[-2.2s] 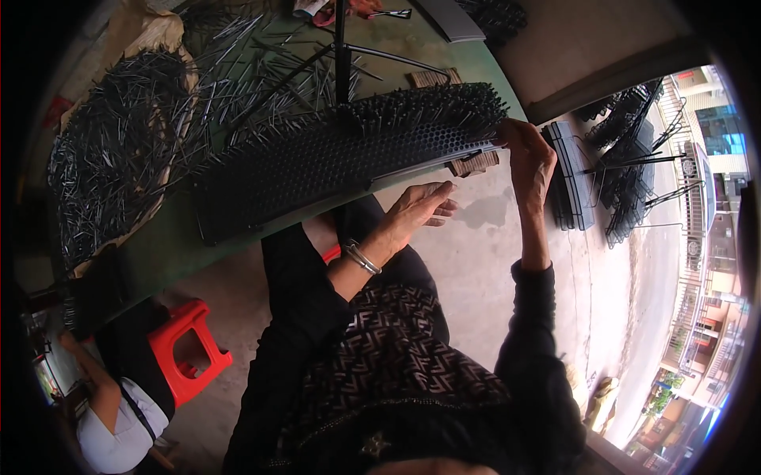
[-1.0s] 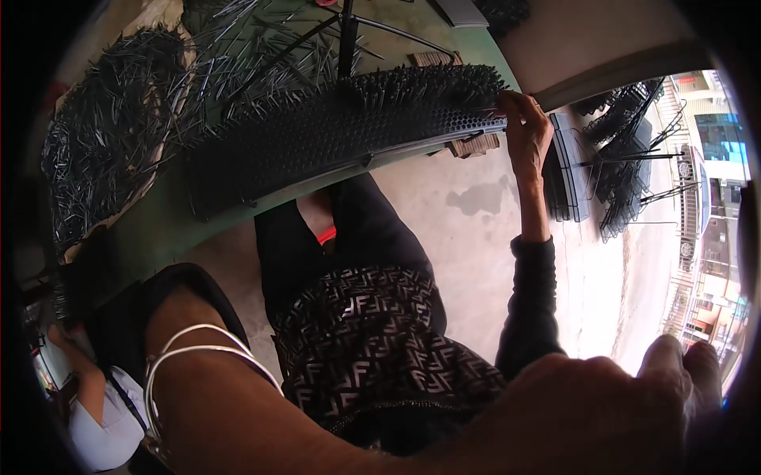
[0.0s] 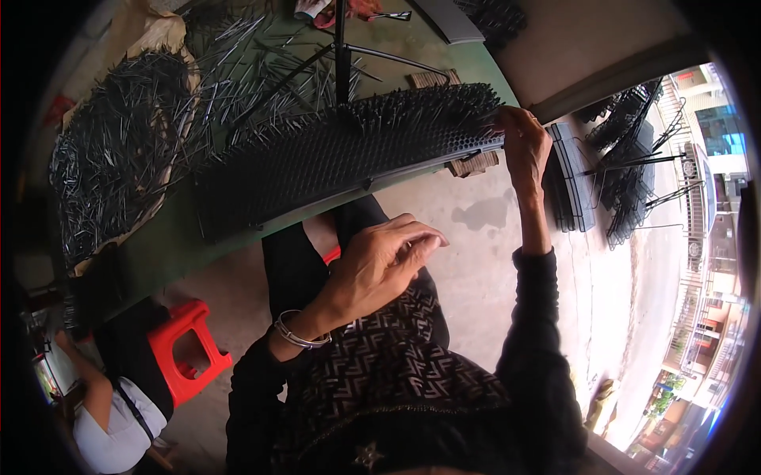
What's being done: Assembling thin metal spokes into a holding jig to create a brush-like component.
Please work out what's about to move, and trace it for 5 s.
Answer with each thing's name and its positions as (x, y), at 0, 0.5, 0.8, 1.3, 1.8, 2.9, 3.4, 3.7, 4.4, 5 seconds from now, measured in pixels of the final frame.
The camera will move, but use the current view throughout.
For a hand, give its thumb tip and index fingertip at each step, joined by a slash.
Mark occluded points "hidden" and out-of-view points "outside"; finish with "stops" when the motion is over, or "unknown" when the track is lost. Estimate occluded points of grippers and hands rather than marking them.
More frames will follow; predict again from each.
left hand: (436, 244)/(442, 246) (388, 235)/(397, 240) (375, 238)/(384, 241) (373, 247)/(380, 247) (373, 256)/(378, 253) (168, 169)/(148, 176) (159, 131)/(136, 151) (165, 112)/(139, 133) (160, 118)/(134, 120) (147, 125)/(119, 132)
right hand: (505, 115)/(501, 110) (499, 117)/(496, 112) (497, 114)/(494, 110) (487, 118)/(484, 112) (484, 116)/(483, 110) (341, 158)/(324, 148) (335, 196)/(321, 187) (335, 202)/(321, 193) (339, 197)/(327, 192) (335, 194)/(324, 189)

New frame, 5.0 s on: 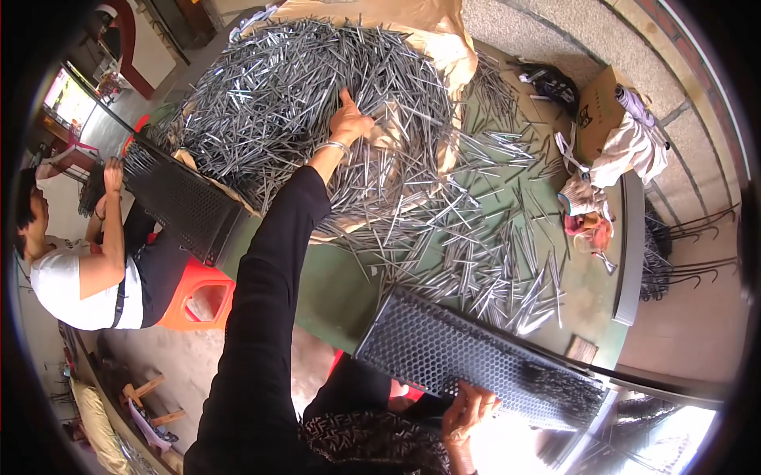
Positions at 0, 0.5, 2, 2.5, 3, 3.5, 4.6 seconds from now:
bundle of thin metal spokes: (366, 119) (384, 157) (354, 228) (349, 223) (348, 247) (349, 244) (333, 267)
left hand: (366, 127)/(335, 95) (393, 141)/(393, 144) (370, 236)/(373, 235) (362, 240)/(355, 225) (366, 251)/(357, 229) (369, 252)/(366, 241) (334, 239)/(349, 235)
right hand: (463, 392)/(462, 385) (482, 366)/(475, 358) (422, 187)/(435, 189) (363, 207)/(372, 209) (350, 234)/(350, 219) (366, 237)/(375, 215) (358, 275)/(358, 270)

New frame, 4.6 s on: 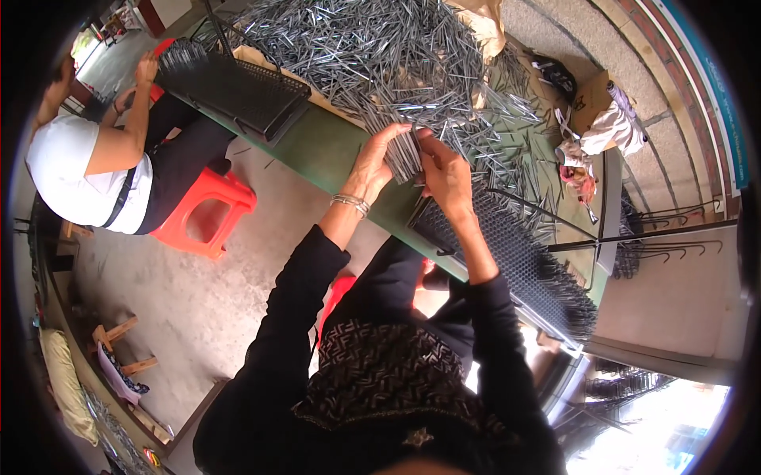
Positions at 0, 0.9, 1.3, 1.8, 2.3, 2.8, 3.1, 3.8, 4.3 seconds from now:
bundle of thin metal spokes: (397, 147) (350, 141) (390, 157) (377, 154) (393, 160) (382, 159) (363, 132) (396, 163) (496, 285)
small bunch of metal spokes: hidden hidden hidden hidden hidden hidden hidden (477, 238) (511, 307)
left hand: (404, 124)/(412, 126) (363, 132)/(364, 134) (401, 141)/(406, 145) (392, 139)/(394, 137) (406, 155)/(406, 151) (391, 138)/(396, 139) (381, 129)/(378, 124) (412, 161)/(413, 167) (507, 302)/(509, 296)
right hand: (424, 151)/(419, 152) (386, 172)/(391, 164) (414, 152)/(423, 150) (430, 143)/(435, 145) (412, 147)/(414, 152) (404, 160)/(405, 152) (431, 168)/(454, 121) (511, 213)/(505, 202) (532, 291)/(526, 296)

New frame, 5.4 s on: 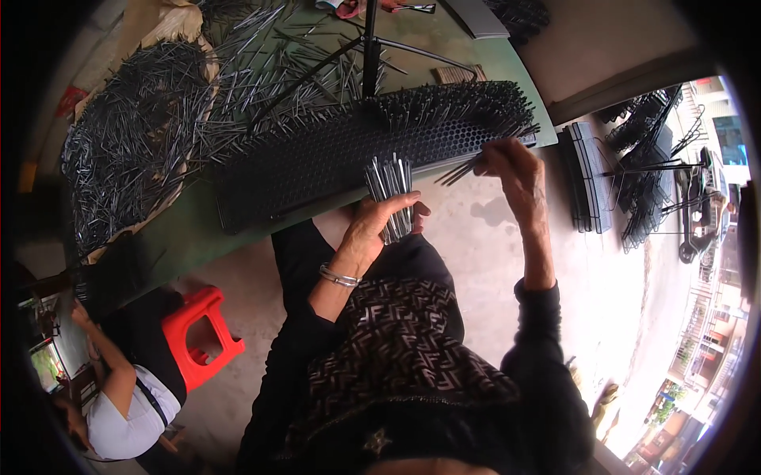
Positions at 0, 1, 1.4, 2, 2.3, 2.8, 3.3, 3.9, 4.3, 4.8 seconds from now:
bundle of thin metal spokes: (391, 196) (414, 201) (419, 196) (422, 193) (423, 193) (430, 197) stops
small bunch of metal spokes: (461, 170) (495, 116) hidden hidden hidden hidden hidden hidden hidden hidden
left hand: (416, 196)/(420, 198) (437, 195)/(441, 198) (441, 192)/(445, 197) (446, 190)/(449, 189) (447, 194)/(452, 193) (454, 199)/(457, 196) (454, 200)/(455, 200) (451, 194)/(455, 196) (453, 197)/(456, 205) (456, 195)/(458, 201)
right hand: (491, 150)/(483, 148) (502, 107)/(499, 103) (493, 108)/(491, 100) (461, 160)/(457, 155) (461, 175)/(458, 178) (471, 179)/(466, 180) (471, 180)/(464, 175) (533, 120)/(532, 116) (527, 121)/(525, 116) (514, 126)/(516, 115)

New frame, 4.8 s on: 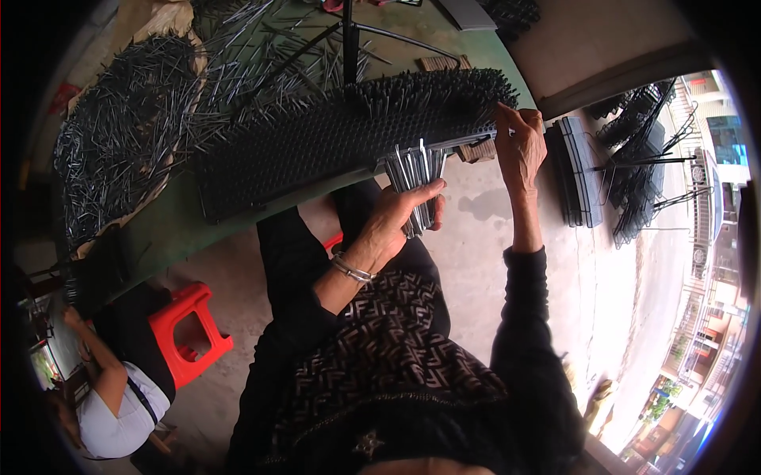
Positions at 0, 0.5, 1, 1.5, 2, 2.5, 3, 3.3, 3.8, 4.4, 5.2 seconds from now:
bundle of thin metal spokes: (416, 185) (419, 190) (420, 189) (421, 190) (418, 188) (401, 184) (406, 182) (406, 181) (404, 180) (402, 181) (408, 183)
left hand: (438, 181)/(441, 188) (446, 192)/(447, 195) (443, 186)/(446, 192) (444, 188)/(445, 197) (442, 188)/(444, 190) (426, 175)/(431, 177) stops
right hand: (499, 113)/(500, 103) (464, 164)/(460, 162) (526, 117)/(524, 115) (517, 120)/(518, 114) (458, 163)/(455, 162) (500, 115)/(498, 114) (488, 99)/(490, 98) (480, 96)/(479, 92) (460, 108)/(465, 101) (454, 158)/(446, 158) (505, 106)/(504, 103)

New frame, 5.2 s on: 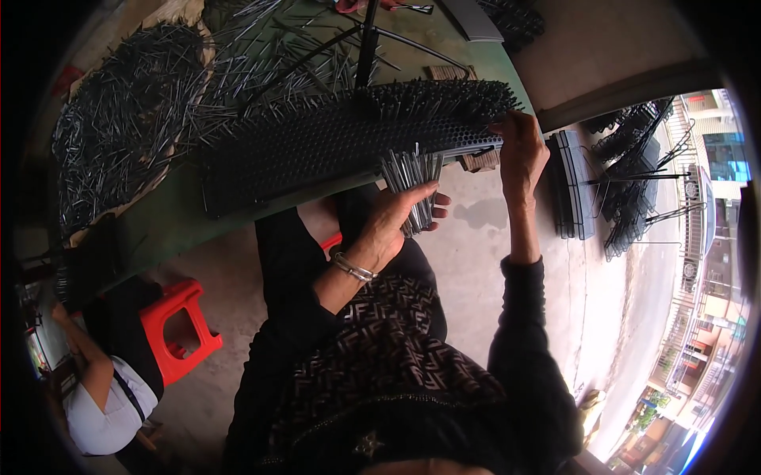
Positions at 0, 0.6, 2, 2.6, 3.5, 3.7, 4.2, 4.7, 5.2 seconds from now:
bundle of thin metal spokes: (413, 189) (412, 191) (408, 188) (413, 190) (408, 187) (394, 179) (405, 182) stops
left hand: (435, 183)/(437, 185) (435, 185)/(436, 190) (433, 180)/(436, 183) (437, 183)/(438, 186) (432, 185)/(434, 185) (420, 171)/(423, 173) (426, 174)/(429, 175) stops
right hand: (510, 118)/(509, 115) (495, 117)/(493, 112) (522, 126)/(524, 126) (499, 123)/(499, 116) (456, 162)/(451, 163) (497, 121)/(495, 119) (494, 111)/(495, 109) (488, 109)/(486, 109) (469, 118)/(470, 108)

